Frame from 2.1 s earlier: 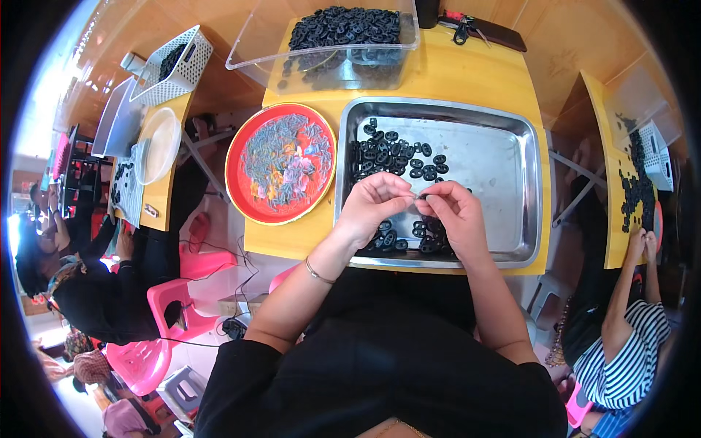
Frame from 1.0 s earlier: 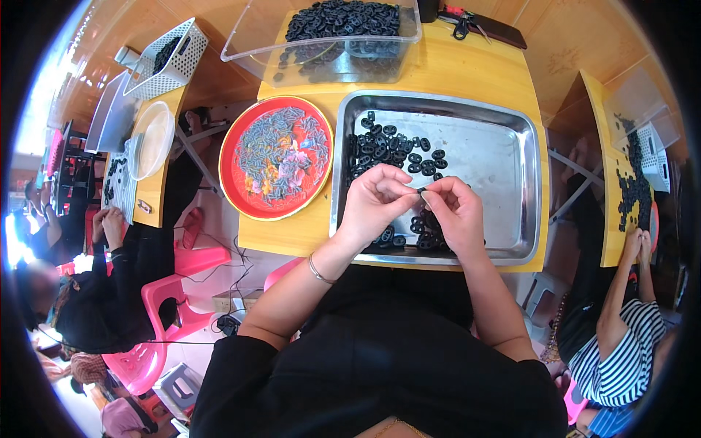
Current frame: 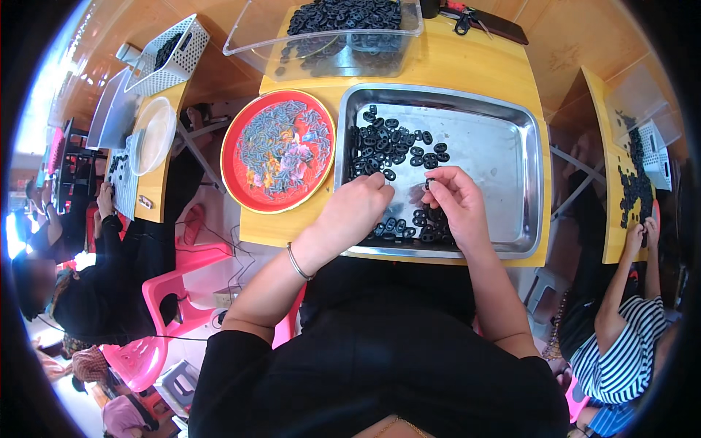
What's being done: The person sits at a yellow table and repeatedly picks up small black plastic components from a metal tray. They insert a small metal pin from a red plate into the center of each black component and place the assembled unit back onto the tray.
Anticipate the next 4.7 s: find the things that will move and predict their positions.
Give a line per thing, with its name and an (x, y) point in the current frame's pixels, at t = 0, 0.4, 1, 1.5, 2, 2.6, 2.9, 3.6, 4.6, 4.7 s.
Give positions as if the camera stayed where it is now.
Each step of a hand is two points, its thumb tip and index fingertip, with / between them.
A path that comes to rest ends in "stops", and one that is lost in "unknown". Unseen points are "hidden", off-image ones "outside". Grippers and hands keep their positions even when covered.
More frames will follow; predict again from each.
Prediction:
black oval plastic ring: hidden hidden (411, 185) (410, 188) (411, 185) (413, 183) (413, 187) (415, 189) (418, 204) (418, 206)
left hand: (380, 207)/(385, 199) (384, 205)/(388, 196) (402, 191)/(405, 180) (405, 193)/(406, 183) (403, 189)/(404, 174) (405, 189)/(407, 176) (406, 192)/(406, 179) (408, 195)/(408, 184) (409, 202)/(407, 184) (408, 205)/(406, 186)
right hand: (433, 185)/(427, 176) (429, 189)/(427, 183) (427, 195)/(428, 183) (426, 196)/(426, 188) (426, 193)/(429, 184) (423, 195)/(428, 186) (423, 196)/(428, 188) (422, 197)/(428, 189) (412, 216)/(412, 197) (412, 218)/(411, 201)

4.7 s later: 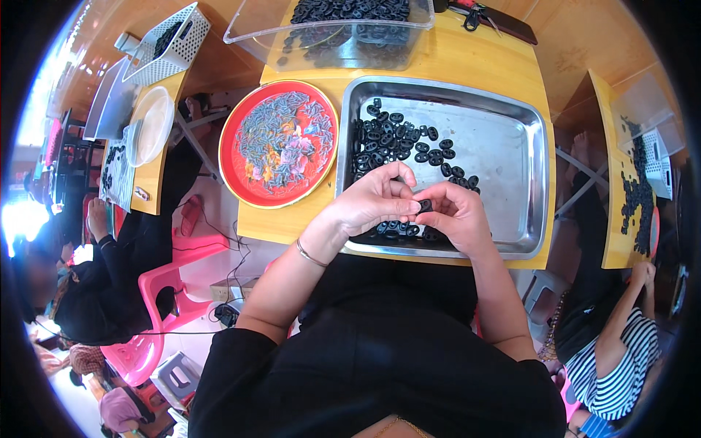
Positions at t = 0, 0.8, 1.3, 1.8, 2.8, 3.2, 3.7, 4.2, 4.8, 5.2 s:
black oval plastic ring: (424, 206) (425, 203) (430, 195) (432, 194) hidden hidden hidden hidden hidden hidden
small black plastic insert: hidden hidden hidden hidden hidden (451, 183) (423, 180) stops
small metal pin: hidden hidden hidden hidden (360, 174) (422, 185) (418, 179) (420, 181) (422, 187) hidden
left hand: (414, 205)/(412, 184) (292, 153)/(290, 147) (294, 164)/(298, 161) (299, 164)/(297, 164) (355, 179)/(352, 174) (420, 190)/(425, 182) (413, 182)/(418, 176) (416, 184)/(416, 172) (417, 192)/(416, 168) (419, 184)/(419, 171)
right hand: (417, 217)/(417, 200) (419, 213)/(422, 197) (420, 207)/(425, 191) (423, 205)/(427, 189) (467, 187)/(464, 177) (452, 193)/(452, 179) (437, 191)/(438, 183) (442, 184)/(431, 172) (430, 194)/(430, 186) (432, 191)/(433, 182)

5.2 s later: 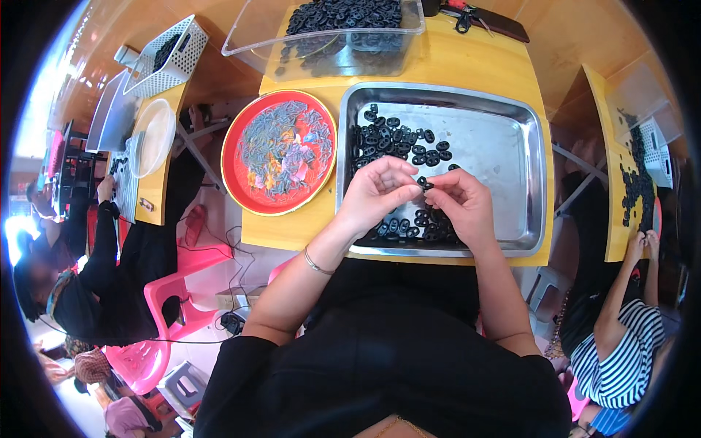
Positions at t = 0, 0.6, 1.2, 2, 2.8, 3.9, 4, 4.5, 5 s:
small black plastic insert: (424, 183) (423, 184) (445, 176) (439, 180) (432, 185) hidden hidden hidden hidden
black oval plastic ring: hidden hidden hidden (413, 180) (423, 184) (426, 188) (426, 188) (425, 189) (425, 200)
left hand: (417, 186)/(416, 174) (418, 191)/(417, 193) (424, 190)/(419, 187) (410, 181)/(413, 170) (417, 189)/(422, 176) (418, 193)/(424, 181) (418, 194)/(424, 182) (414, 189)/(418, 172) (415, 195)/(414, 174)
right hand: (430, 193)/(431, 183) (429, 195)/(429, 187) (444, 181)/(446, 173) (441, 187)/(439, 174) (435, 190)/(436, 181) (431, 195)/(436, 189) (432, 196)/(437, 189) (424, 200)/(430, 176) (420, 211)/(423, 194)

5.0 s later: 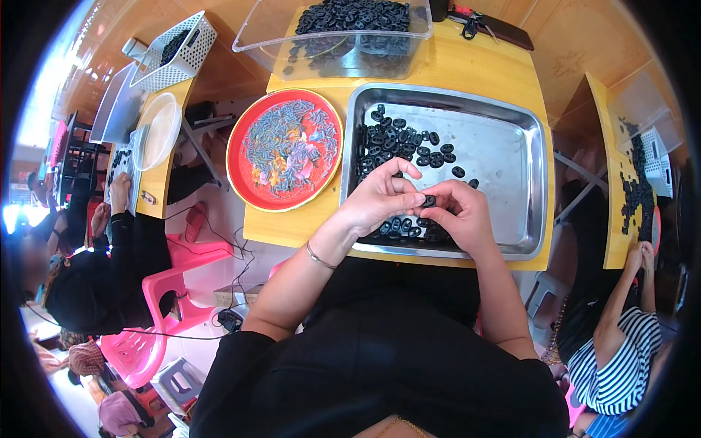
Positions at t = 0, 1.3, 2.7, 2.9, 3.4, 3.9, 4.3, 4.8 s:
small metal pin: hidden hidden (299, 150) (304, 155) (294, 154) (298, 158) (337, 161) hidden
left hand: (418, 196)/(418, 175) (309, 152)/(312, 145) (292, 152)/(296, 150) (296, 155)/(299, 155) (290, 157)/(292, 152) (274, 152)/(284, 164) (335, 174)/(333, 157) (390, 169)/(394, 177)
right hand: (423, 212)/(426, 195) (436, 192)/(438, 172) (417, 194)/(414, 181) (344, 182)/(345, 170) (301, 157)/(303, 157) (306, 160)/(307, 153) (347, 164)/(350, 161) (437, 196)/(437, 189)

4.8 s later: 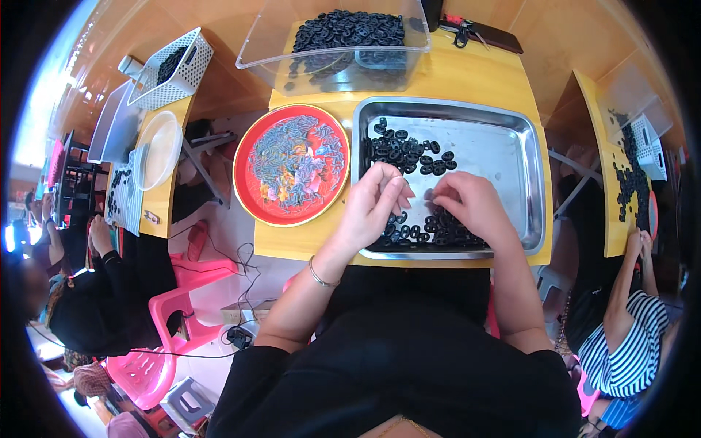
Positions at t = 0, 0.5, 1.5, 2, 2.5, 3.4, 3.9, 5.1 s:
small black plastic insert: hidden (425, 212) (427, 191) (434, 202) (445, 208) hidden hidden (431, 202)
small metal pin: hidden hidden (421, 192) (430, 204) (441, 211) hidden hidden hidden
left hand: (398, 179)/(401, 186) (403, 183)/(407, 198) (416, 189)/(418, 192) (427, 202)/(428, 203) (433, 214)/(438, 210) (444, 206)/(444, 198) (442, 199)/(441, 198) (424, 205)/(424, 198)
right hand: (441, 202)/(441, 195) (431, 216)/(430, 208) (430, 197)/(432, 187) (437, 208)/(439, 200) (448, 215)/(450, 205) (453, 200)/(452, 192) (452, 197)/(449, 192) (445, 207)/(444, 199)

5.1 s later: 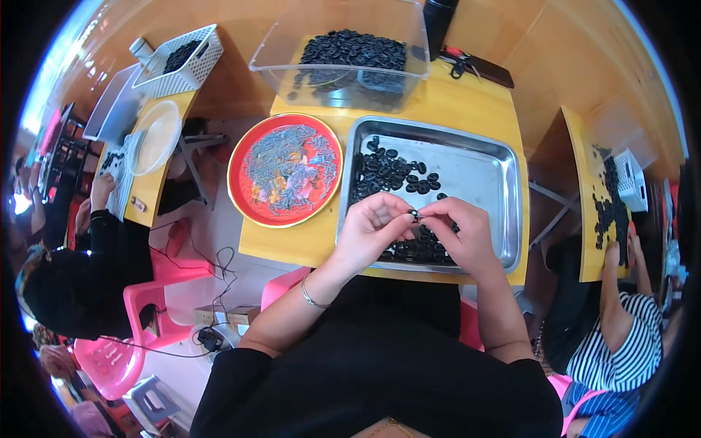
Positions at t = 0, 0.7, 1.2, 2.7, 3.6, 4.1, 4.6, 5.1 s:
small black plastic insert: (415, 215) (414, 215) (445, 198) (416, 206) (425, 204) (417, 206) hidden hidden
left hand: (408, 217)/(408, 211) (408, 220)/(407, 213) (426, 224)/(429, 215) (393, 206)/(396, 195) (393, 208)/(398, 194) (395, 209)/(399, 194) (398, 213)/(403, 201) (398, 215)/(401, 204)
right hand: (427, 220)/(427, 212) (425, 218)/(426, 215) (451, 209)/(454, 203) (422, 207)/(421, 202) (422, 209)/(425, 203) (418, 209)/(417, 201) (413, 214)/(414, 207) (412, 216)/(418, 212)

